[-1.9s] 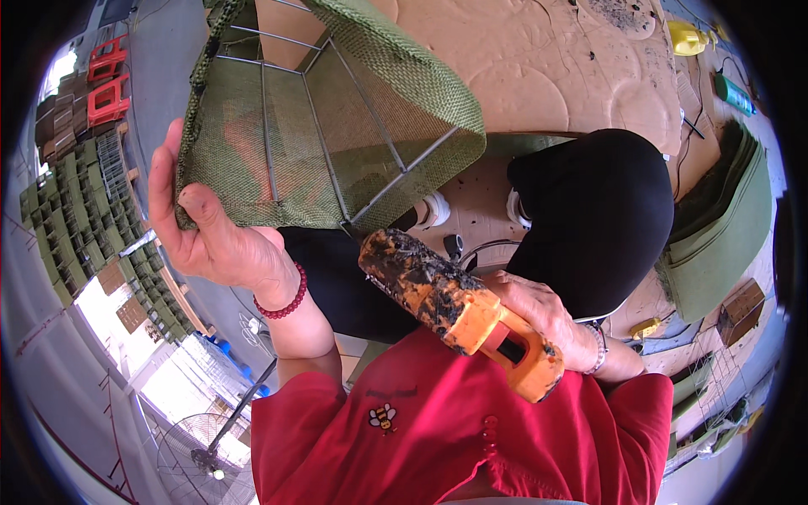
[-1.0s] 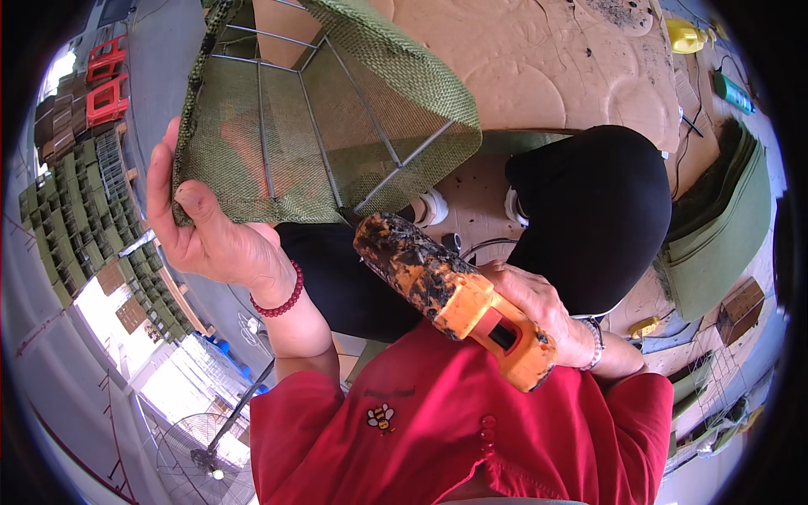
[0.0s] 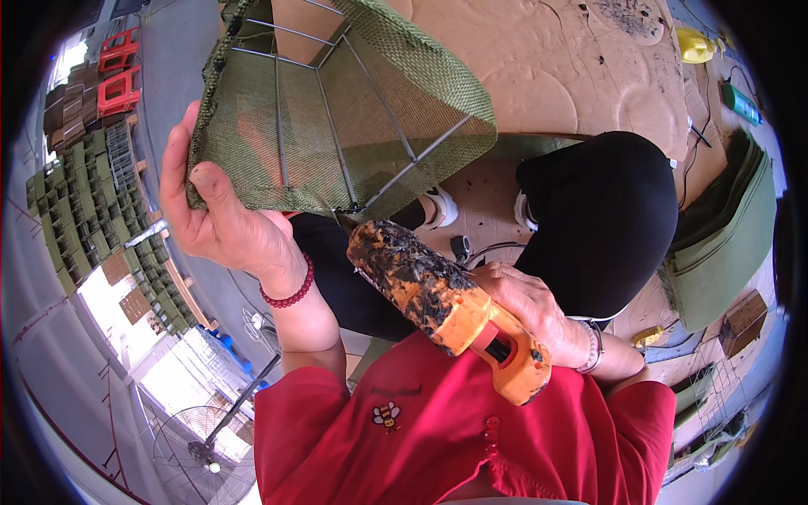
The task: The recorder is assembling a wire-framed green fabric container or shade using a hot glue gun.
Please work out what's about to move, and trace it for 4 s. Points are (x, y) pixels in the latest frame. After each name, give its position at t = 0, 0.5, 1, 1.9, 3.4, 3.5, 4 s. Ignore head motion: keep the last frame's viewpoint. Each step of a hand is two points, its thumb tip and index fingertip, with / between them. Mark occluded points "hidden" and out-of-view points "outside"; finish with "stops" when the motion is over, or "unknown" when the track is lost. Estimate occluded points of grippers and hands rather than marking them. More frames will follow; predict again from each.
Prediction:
green fabric wire-frame basket: (336, 104) (335, 105) (334, 102) (315, 97) (313, 87) stops
orange hot glue gun: (446, 304) (450, 303) (479, 283) (520, 256) (578, 214) (581, 215) (592, 208)
left hand: (195, 165)/(172, 131) (197, 160)/(175, 128) (215, 144)/(194, 107) (222, 116)/(210, 83) (228, 97)/(223, 59) stops
right hand: (473, 342)/(467, 297) (476, 347)/(471, 299) (489, 332)/(492, 289) (494, 309)/(503, 277) (530, 274)/(538, 254) (532, 273)/(540, 253) (540, 266)/(551, 247)

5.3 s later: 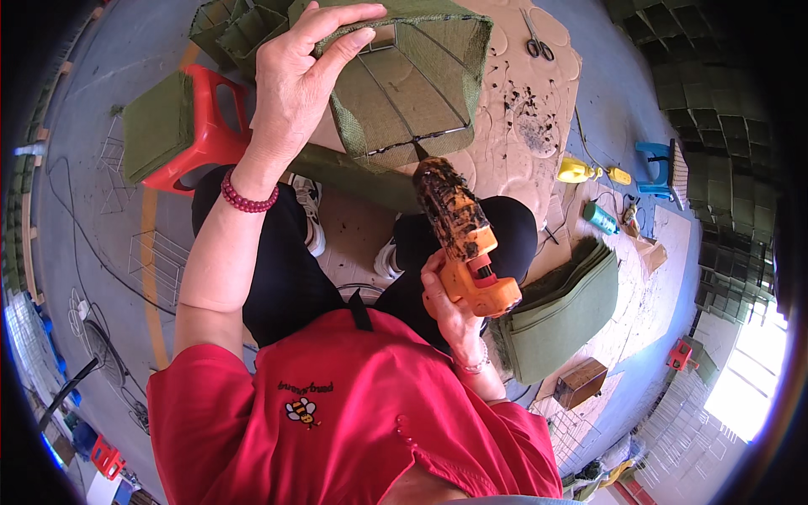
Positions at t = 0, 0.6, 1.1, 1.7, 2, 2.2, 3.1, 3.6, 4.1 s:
orange hot glue gun: (463, 235) (475, 226) (484, 224) (481, 231) (485, 227) (482, 228) (446, 235) (444, 236) (491, 223)
left hand: (365, 32)/(378, 15) (381, 45)/(396, 23) (397, 61)/(414, 38) (399, 62)/(414, 40) (398, 60)/(409, 38) (396, 59)/(407, 38) (393, 55)/(409, 34) (390, 52)/(406, 31) unknown
right hand: (419, 279)/(423, 257) (439, 268)/(449, 261) (449, 267)/(457, 249) (448, 273)/(456, 253) (450, 269)/(458, 249) (446, 270)/(454, 252) (416, 283)/(426, 270) (413, 282)/(422, 267) (453, 264)/(468, 236)

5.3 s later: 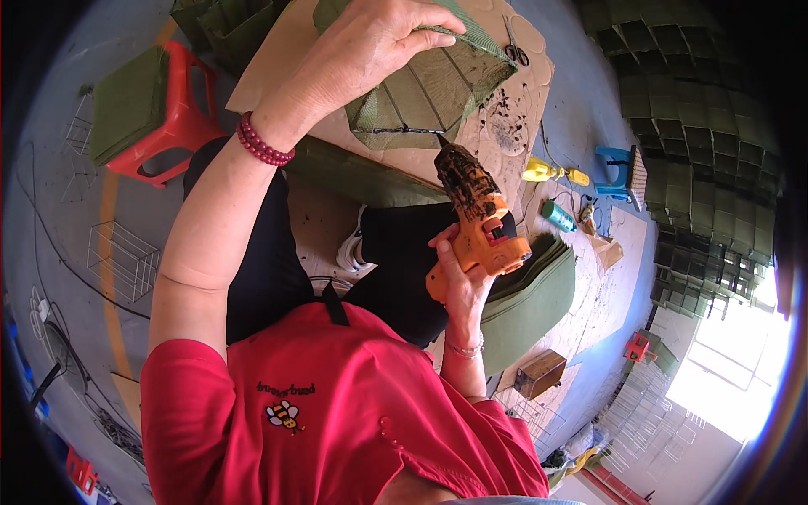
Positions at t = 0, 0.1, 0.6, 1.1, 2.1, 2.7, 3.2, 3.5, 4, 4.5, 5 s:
green fabric wire-frame basket: (417, 71) (417, 71) (417, 70) (426, 70) (434, 78) stops
orange hot glue gun: (478, 210) (481, 209) (471, 207) (480, 206) (465, 205) (464, 207) (462, 206) (463, 208) (472, 207) (473, 209) (479, 207)
left hand: (453, 36)/(452, 29) (450, 36)/(451, 28) (448, 36)/(452, 30) (470, 36)/(468, 30) (502, 63)/(497, 57) (498, 67)/(493, 61) (501, 70)/(496, 64) (499, 70)/(498, 66) (502, 67)/(502, 61) stops
right hand: (437, 243)/(461, 220) (439, 241)/(463, 219) (435, 242)/(446, 227) (439, 238)/(459, 222) (431, 240)/(447, 220) (428, 242)/(444, 223) (427, 242)/(442, 223) (428, 243)/(443, 224) (434, 244)/(452, 224) stops

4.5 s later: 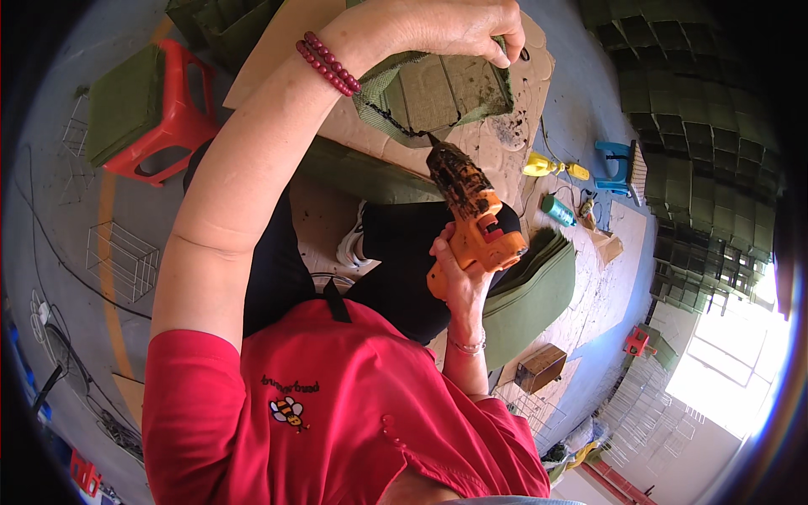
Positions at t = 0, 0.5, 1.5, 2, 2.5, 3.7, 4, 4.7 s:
green fabric wire-frame basket: (433, 72) (431, 70) (435, 69) (433, 68) hidden (435, 69) (442, 76) (447, 88)
orange hot glue gun: (473, 206) (480, 204) (484, 203) (479, 204) (483, 204) (503, 199) (501, 203) (497, 205)
right hand: (434, 241)/(450, 223) (440, 239)/(453, 223) (446, 236)/(461, 215) (439, 238)/(460, 218) (441, 237)/(463, 219) (460, 230)/(480, 216) stops

